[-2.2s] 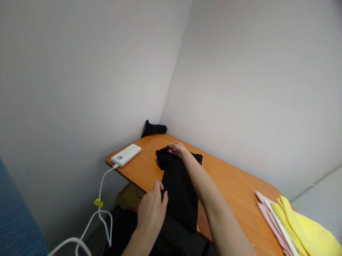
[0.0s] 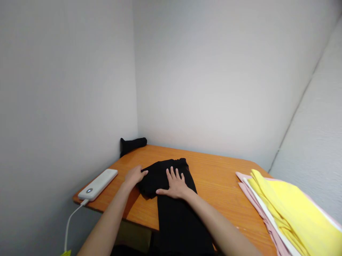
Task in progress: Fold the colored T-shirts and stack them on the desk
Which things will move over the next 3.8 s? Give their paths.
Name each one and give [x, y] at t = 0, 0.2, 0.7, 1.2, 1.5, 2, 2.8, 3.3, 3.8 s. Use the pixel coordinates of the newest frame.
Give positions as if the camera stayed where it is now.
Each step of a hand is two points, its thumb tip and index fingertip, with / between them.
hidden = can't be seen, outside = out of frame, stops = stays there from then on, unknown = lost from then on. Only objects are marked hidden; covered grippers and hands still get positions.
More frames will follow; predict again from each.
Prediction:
black T-shirt with WE11DONE lettering: [176, 205] [176, 207] [184, 196] [180, 209] [178, 206] [182, 212] [187, 201] [192, 202] [191, 206]
left hand: [147, 170]/[143, 172] [153, 160]/[152, 167] [175, 185]/[174, 176] [177, 188]/[174, 176] [174, 185]/[173, 171] [152, 227]/[173, 212] [174, 191]/[163, 198] [174, 203]/[165, 211] [172, 197]/[165, 203]
right hand: [158, 191]/[168, 170] [157, 191]/[168, 170] [156, 241]/[161, 198] [177, 177]/[180, 168] [182, 179]/[183, 168] [216, 255]/[195, 218] [202, 204]/[215, 208] [210, 205]/[214, 212] [210, 200]/[218, 205]

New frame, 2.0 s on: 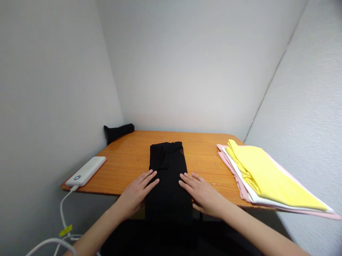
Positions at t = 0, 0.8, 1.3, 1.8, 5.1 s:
black T-shirt with WE11DONE lettering: [168, 181] [174, 172] [179, 172] [177, 175] [267, 170]
black T-shirt with small white logo: [118, 132] [118, 132] [118, 132] [118, 132] [170, 148]
left hand: [143, 196]/[160, 182] [161, 166]/[152, 173] [160, 175]/[154, 183] [158, 171]/[153, 177] [179, 168]/[172, 173]
right hand: [196, 206]/[180, 184] [186, 172]/[196, 174] [192, 172]/[195, 177] [192, 168]/[199, 171] [256, 176]/[249, 168]

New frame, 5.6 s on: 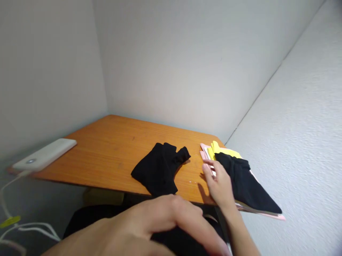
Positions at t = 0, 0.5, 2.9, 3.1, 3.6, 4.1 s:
black T-shirt with small white logo: [159, 168] [158, 170] [158, 213] [163, 171] [150, 162] [147, 166]
right hand: [208, 166]/[206, 165] [177, 158]/[176, 153] [254, 152]/[249, 132] [200, 132]/[206, 119] [180, 173]/[184, 163] [191, 144]/[193, 145]

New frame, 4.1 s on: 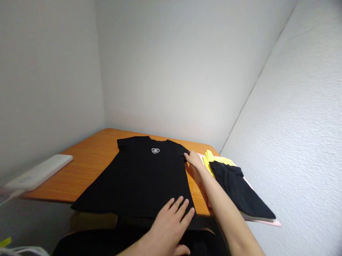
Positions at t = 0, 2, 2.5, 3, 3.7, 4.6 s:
black T-shirt with small white logo: [144, 178] [127, 185] [126, 188] [141, 187] [140, 182] [143, 182]
left hand: [193, 252]/[194, 209] [94, 200]/[91, 209] [81, 210]/[76, 213] [99, 176]/[99, 182] [132, 141]/[129, 140] [147, 158]/[150, 153]
right hand: [186, 154]/[189, 155] [133, 130]/[135, 130] [132, 144]/[135, 141] [132, 152]/[140, 146] [133, 154]/[140, 147] [106, 243]/[94, 228]

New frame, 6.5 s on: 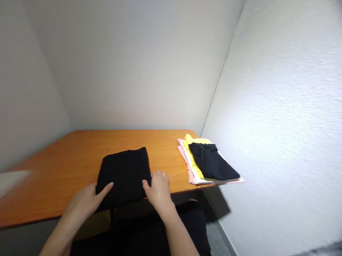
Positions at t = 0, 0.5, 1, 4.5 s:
black T-shirt with small white logo: [125, 176] [158, 153] [211, 160] [47, 147]
left hand: [113, 182]/[107, 190] [159, 149]/[156, 143] [215, 165]/[201, 150] [63, 189]/[61, 185]
right hand: [143, 179]/[148, 179] [192, 144]/[192, 145] [233, 161]/[236, 161] unknown

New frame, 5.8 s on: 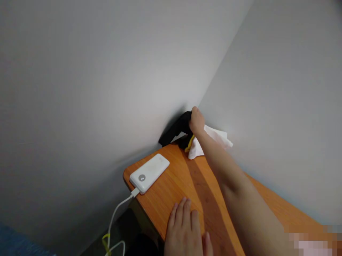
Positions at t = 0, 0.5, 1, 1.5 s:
black T-shirt with WE11DONE lettering: [184, 128] [188, 142] [193, 158] [202, 164]
white T-shirt: [212, 141] [212, 141] [223, 147] [234, 151]
left hand: [204, 231]/[196, 212] [204, 233]/[196, 213] [200, 231]/[197, 213] [211, 237]/[202, 218]

